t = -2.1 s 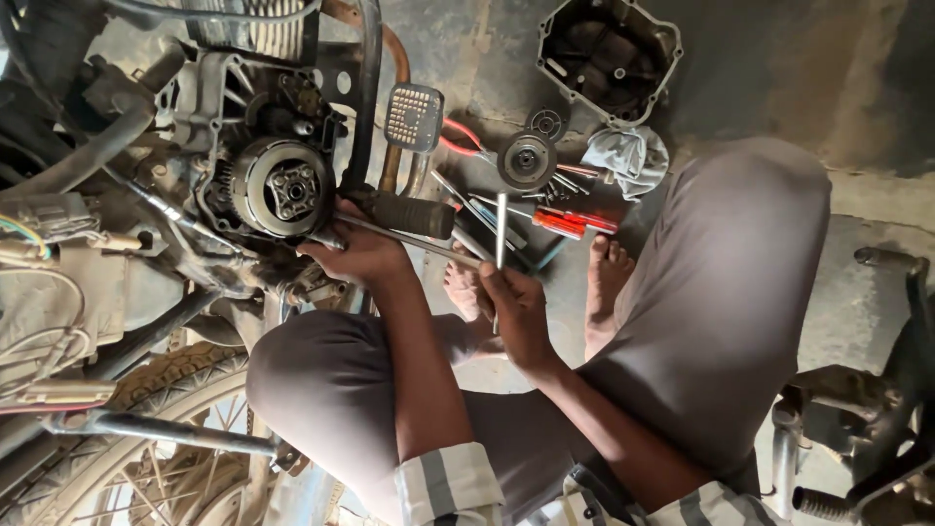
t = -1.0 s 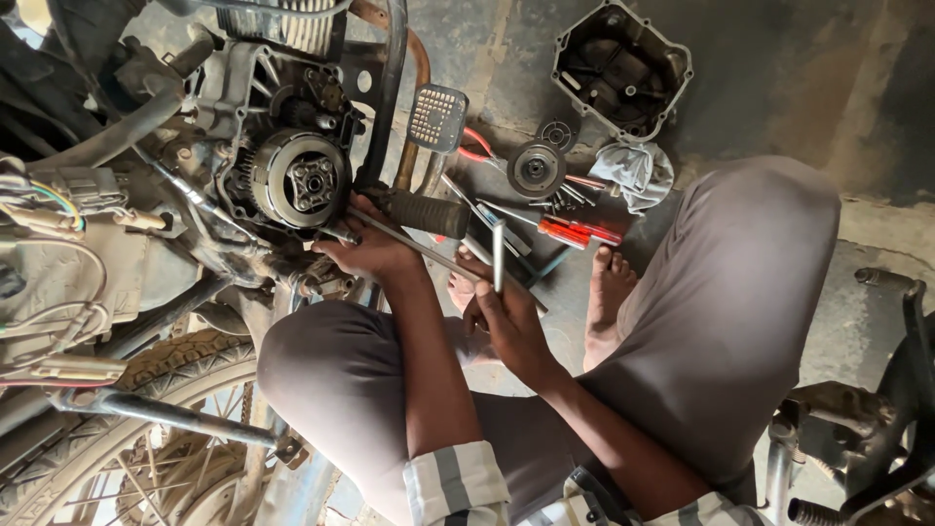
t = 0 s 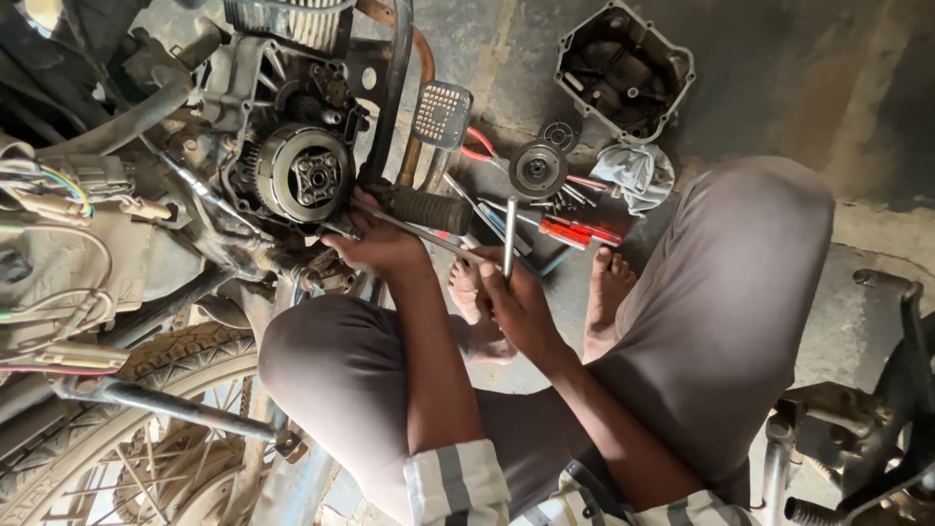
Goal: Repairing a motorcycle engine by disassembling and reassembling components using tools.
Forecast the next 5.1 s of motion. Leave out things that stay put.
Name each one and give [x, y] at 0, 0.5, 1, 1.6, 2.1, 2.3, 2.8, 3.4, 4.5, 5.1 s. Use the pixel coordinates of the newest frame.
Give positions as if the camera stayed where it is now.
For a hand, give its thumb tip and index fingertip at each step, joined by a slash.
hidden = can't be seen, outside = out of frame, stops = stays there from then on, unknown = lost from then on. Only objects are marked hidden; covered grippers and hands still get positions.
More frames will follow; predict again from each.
metal T-handle socket wrench: [450, 247] [441, 246] [437, 253] [415, 244] [444, 252] [442, 252] [434, 253] [440, 268] [443, 249] [456, 248]
left hand: [318, 248]/[330, 213] [513, 217]/[521, 224] [525, 220]/[523, 252] [464, 262]/[483, 281] [405, 268]/[399, 257] [438, 279]/[417, 252] [440, 302]/[439, 270] [407, 265]/[401, 240] [427, 242]/[417, 215] [430, 237]/[419, 209]
right hand: [484, 271]/[469, 259] [483, 285]/[495, 255] [516, 272]/[504, 263] [483, 285]/[489, 275] [492, 255]/[470, 257] [494, 243]/[467, 249] [509, 226]/[487, 240] [501, 264]/[480, 275] [506, 262]/[477, 268] [510, 250]/[483, 258]

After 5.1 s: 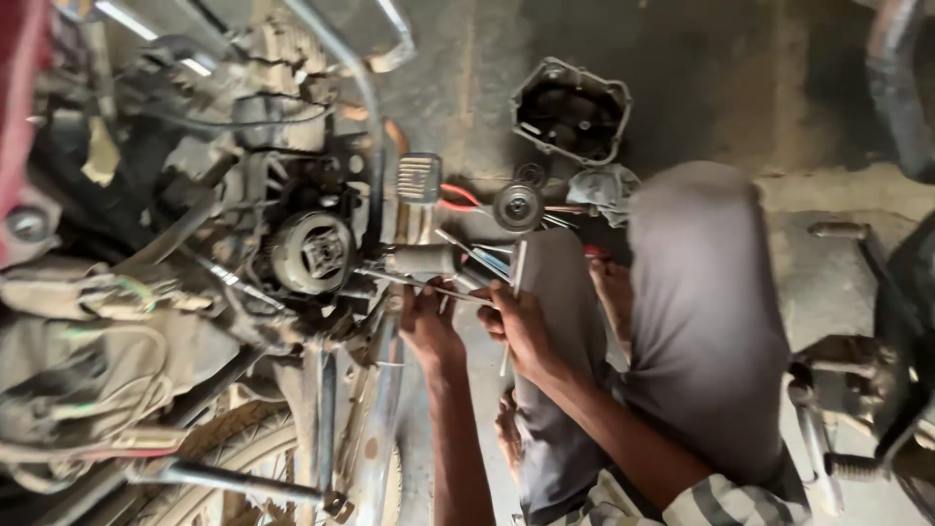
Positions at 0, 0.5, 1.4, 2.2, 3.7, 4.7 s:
metal T-handle socket wrench: [453, 294] [448, 292] [474, 296] [476, 291] [460, 297] [468, 306]
left hand: [429, 289]/[416, 269] [428, 294]/[424, 276] [439, 290]/[450, 286] [446, 285]/[460, 277] [555, 270]/[559, 250] [541, 244]/[536, 262]
right hand: [497, 283]/[478, 296] [488, 277]/[477, 290] [494, 280]/[492, 303] [494, 283]/[483, 300] [493, 307]/[508, 288] [494, 319]/[503, 307]

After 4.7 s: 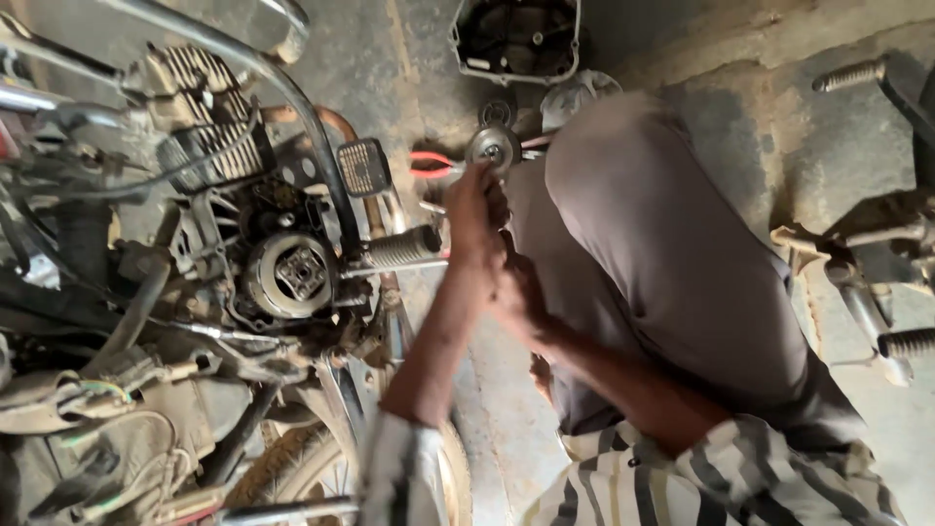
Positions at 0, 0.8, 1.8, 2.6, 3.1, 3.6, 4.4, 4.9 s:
metal T-handle socket wrench: [428, 264] [420, 264] [428, 264] [392, 278] [396, 280] [412, 267] stops
left hand: [489, 170]/[488, 193] [461, 293]/[482, 310] [487, 274]/[481, 255] [443, 316]/[489, 311] [423, 267]/[442, 254] [410, 264]/[430, 254] [396, 270]/[423, 260] [398, 267]/[423, 259]
right hand: [461, 269]/[470, 252] [466, 250]/[465, 241] [475, 208]/[469, 211] [436, 243]/[430, 224] [424, 276]/[412, 266] [473, 238]/[452, 276] [464, 279]/[461, 250] [476, 243]/[440, 288]

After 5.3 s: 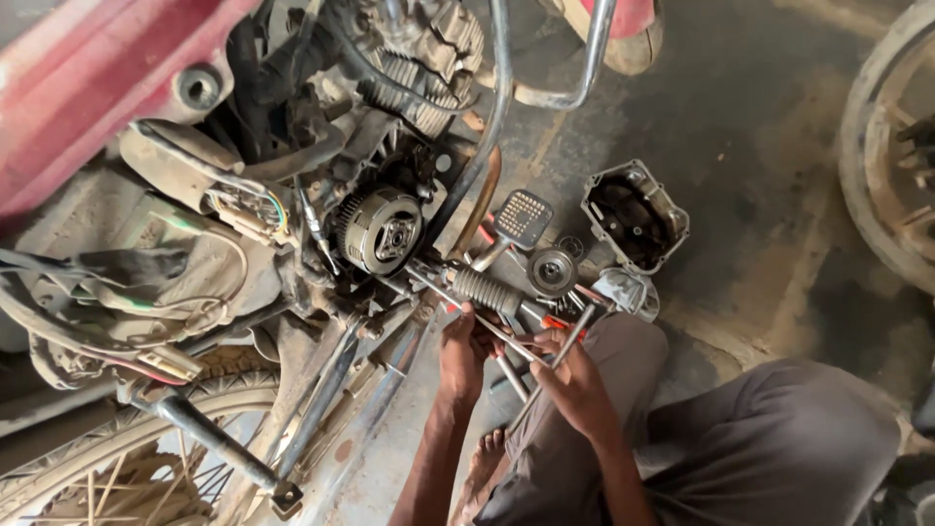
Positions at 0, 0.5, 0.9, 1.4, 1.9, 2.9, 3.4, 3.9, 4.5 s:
left hand: [462, 306]/[492, 322] [458, 303]/[490, 319] [459, 304]/[489, 317] [456, 302]/[487, 316] [453, 308]/[481, 317] [452, 305]/[476, 313] [450, 301]/[471, 307] stops
right hand: [537, 368]/[536, 344] [579, 366]/[535, 381] [531, 366]/[538, 341] [574, 379]/[540, 387] [540, 369]/[525, 359] [534, 374]/[533, 361] [574, 380]/[538, 394] [534, 373]/[531, 343] [537, 364]/[530, 350]

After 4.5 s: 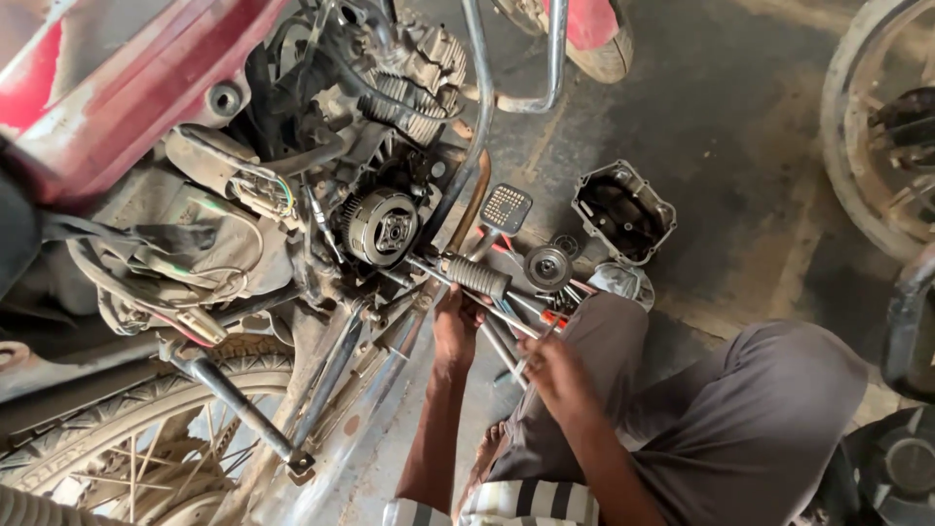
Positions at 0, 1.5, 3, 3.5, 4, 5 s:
metal T-handle socket wrench: [485, 304] [482, 304] [493, 306] [486, 320] [489, 308] [477, 321]
left hand: [450, 286]/[471, 289] [507, 340]/[529, 323] [543, 317]/[546, 331] [528, 381]/[524, 342] [557, 361]/[550, 337] [515, 344]/[538, 332]
right hand: [535, 339]/[528, 328] [550, 335]/[554, 311] [549, 347]/[544, 322] [556, 328]/[565, 300] [546, 341]/[535, 322] [557, 332]/[546, 321]

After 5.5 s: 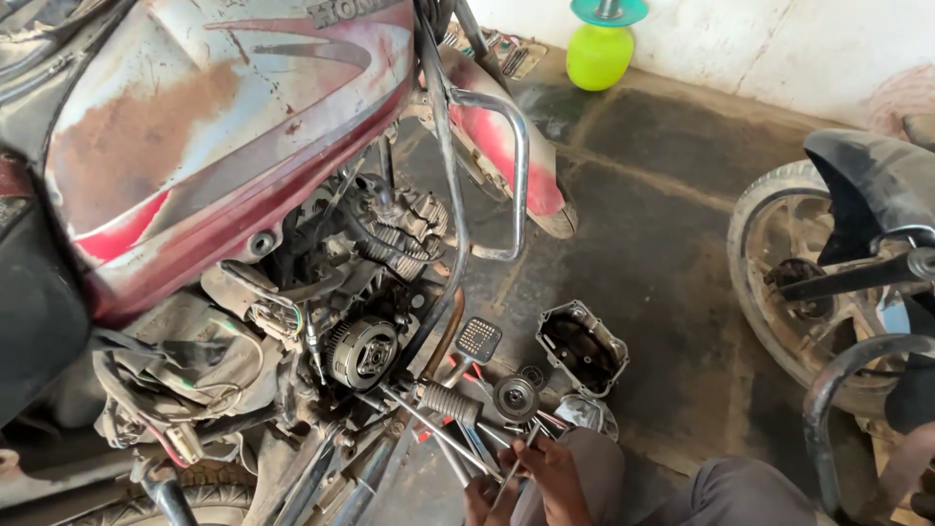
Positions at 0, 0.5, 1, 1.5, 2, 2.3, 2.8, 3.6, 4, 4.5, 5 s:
left hand: [495, 494]/[479, 487] [469, 436]/[496, 438] [472, 442]/[486, 442] [474, 440]/[487, 438] [469, 441]/[479, 437] [470, 442]/[476, 438] [468, 441]/[474, 437] [450, 429]/[461, 430] [447, 429]/[460, 428] stops
right hand: [520, 447]/[513, 446] [538, 484]/[523, 485] [501, 490]/[504, 459] [534, 520]/outside [536, 497]/[532, 499] [516, 485]/[508, 485] [544, 495]/[526, 500] [509, 502]/[515, 470] [529, 510]/[532, 498] [515, 507]/[528, 491] [497, 498]/[508, 479]

